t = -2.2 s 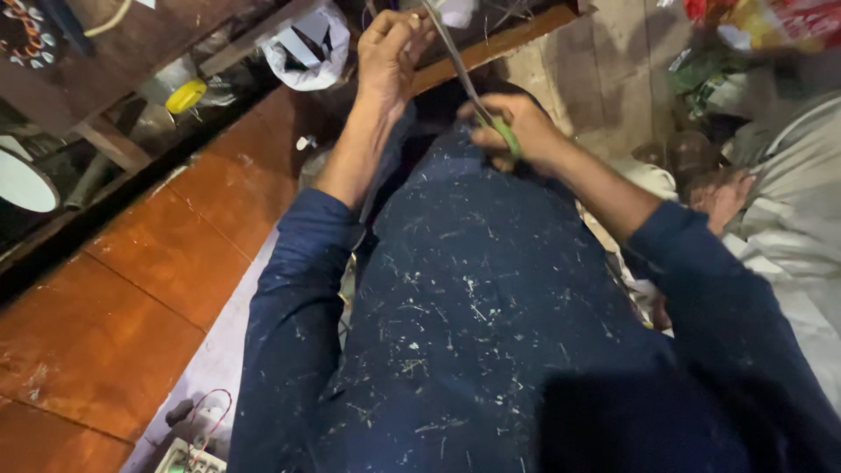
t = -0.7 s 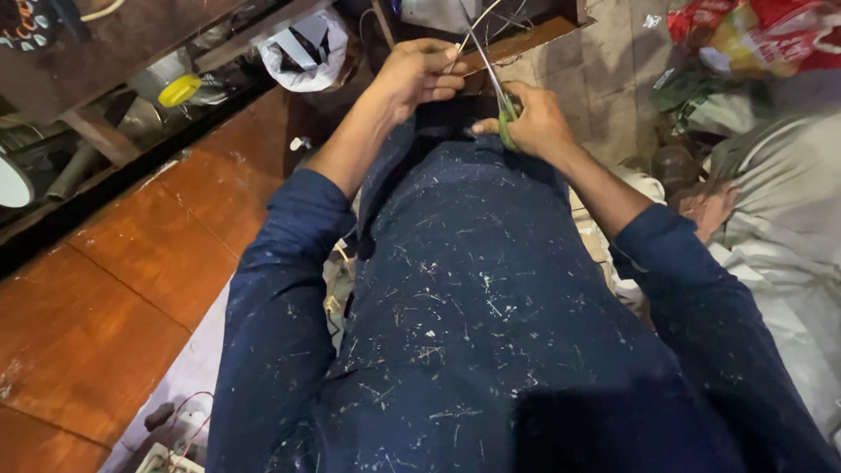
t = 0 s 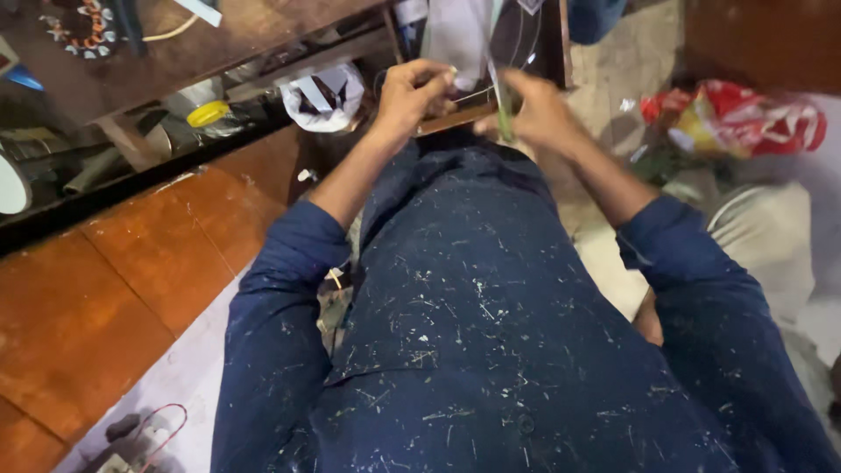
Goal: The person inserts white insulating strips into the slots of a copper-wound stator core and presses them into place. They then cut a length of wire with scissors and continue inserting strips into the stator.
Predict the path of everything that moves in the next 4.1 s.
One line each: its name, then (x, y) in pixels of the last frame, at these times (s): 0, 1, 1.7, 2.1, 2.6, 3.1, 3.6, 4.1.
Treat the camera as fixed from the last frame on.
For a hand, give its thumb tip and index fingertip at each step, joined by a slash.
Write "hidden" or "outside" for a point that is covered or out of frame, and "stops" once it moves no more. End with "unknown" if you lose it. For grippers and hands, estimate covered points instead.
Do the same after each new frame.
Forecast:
green-handled scissors: (499, 95) outside outside outside outside hidden hidden hidden
right hand: (479, 130)/(491, 78) outside (494, 37)/(500, 16) (453, 38)/(446, 19) (498, 51)/(500, 52) (556, 9)/(559, 10) (531, 12)/(520, 19) (522, 16)/(512, 26)

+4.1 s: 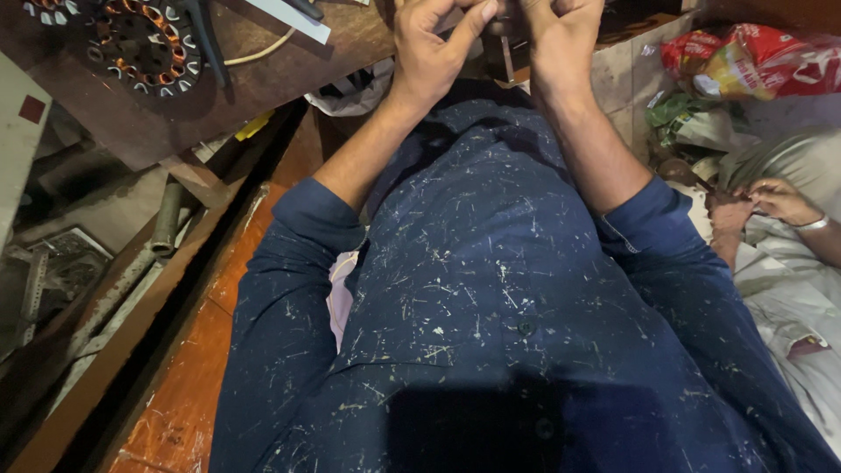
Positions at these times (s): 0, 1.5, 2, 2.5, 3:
left hand: (489, 6)/(488, 5) (461, 9)/outside unknown

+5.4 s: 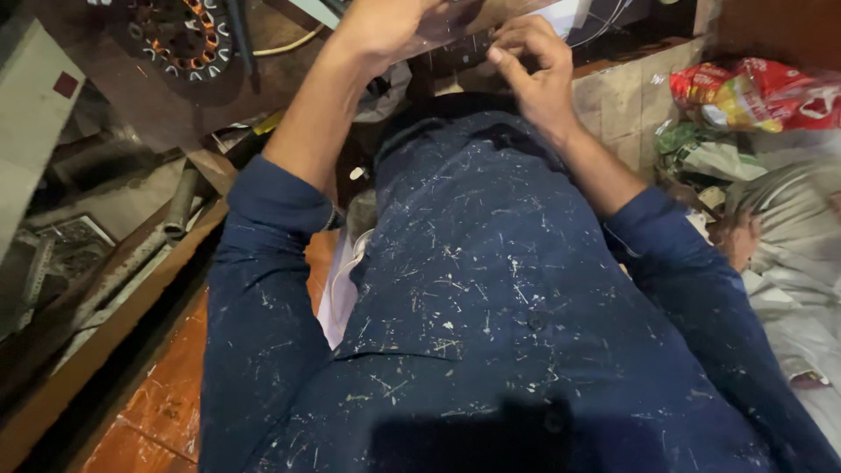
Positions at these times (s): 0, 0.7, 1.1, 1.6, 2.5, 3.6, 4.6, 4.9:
right hand: (489, 54)/(495, 49) (565, 6)/(569, 10) (569, 5)/outside (463, 10)/outside outside/(525, 4) outside/(518, 6) outside (527, 18)/(523, 7)

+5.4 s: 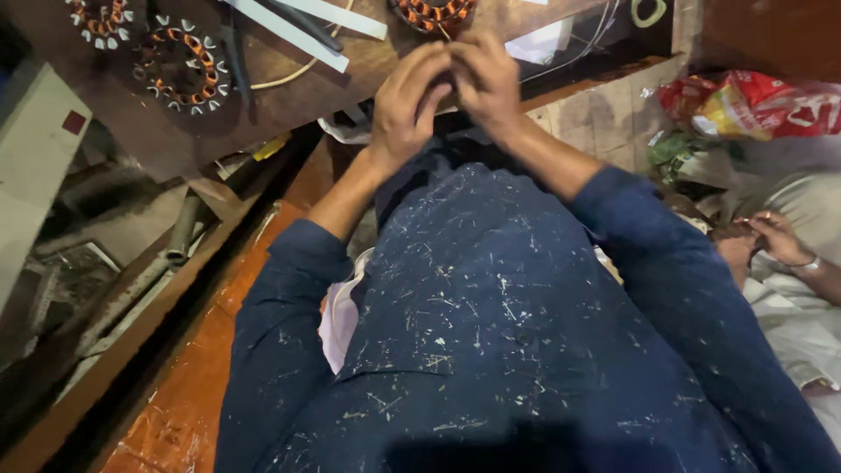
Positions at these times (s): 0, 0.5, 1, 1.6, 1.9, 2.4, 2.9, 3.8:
short cream sleeve piece: hidden (492, 59) (483, 61) (477, 65) (469, 69) hidden hidden (488, 55)
left hand: (445, 83)/(442, 58) (469, 80)/(465, 74) (466, 77)/(463, 73) (462, 79)/(460, 76) (460, 77)/(450, 45) (465, 93)/(462, 83) (458, 74)/(458, 62) (470, 70)/(468, 69)
right hand: (450, 68)/(447, 46) (507, 51)/(505, 50) (497, 51)/(497, 47) (490, 54)/(492, 51) (478, 60)/(477, 55) (438, 76)/(442, 50) (487, 68)/(488, 68) (506, 39)/(489, 54)

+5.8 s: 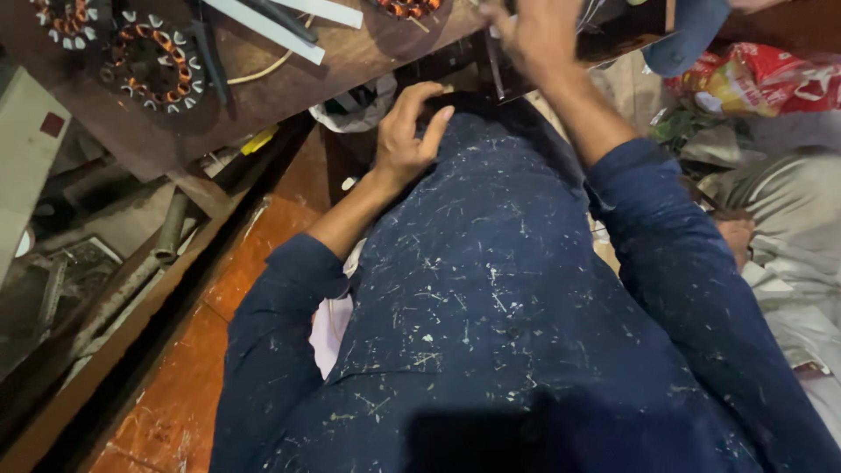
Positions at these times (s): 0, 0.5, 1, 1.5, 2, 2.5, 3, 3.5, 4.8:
green-handled scissors: hidden outside (533, 34) (469, 72) (467, 70) (464, 68) (486, 58) outside outside
white insulating strip: hidden (515, 11) (425, 24) (387, 22) (396, 16) (396, 12) (367, 0) (386, 3) (386, 3)
copper-wound stator core: (410, 4) (410, 4) (410, 4) (410, 4) (410, 4) (410, 4) (410, 4) (410, 4) outside
left hand: (446, 108)/(436, 84) (517, 92)/(503, 46) (456, 10)/outside (448, 5)/outside (445, 3)/outside outside outside (448, 40)/(446, 30) (447, 51)/(435, 36)

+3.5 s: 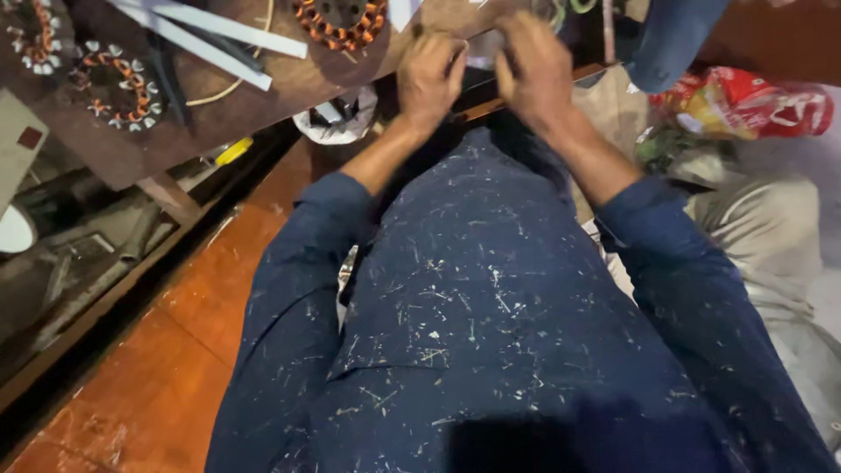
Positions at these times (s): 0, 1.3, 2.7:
copper-wound stator core: (340, 13) (458, 3) outside
left hand: (461, 51)/(460, 41) (460, 61)/(449, 46) (485, 89)/(477, 74)
right hand: (496, 55)/(499, 17) (475, 26)/(481, 19) (537, 44)/(540, 32)

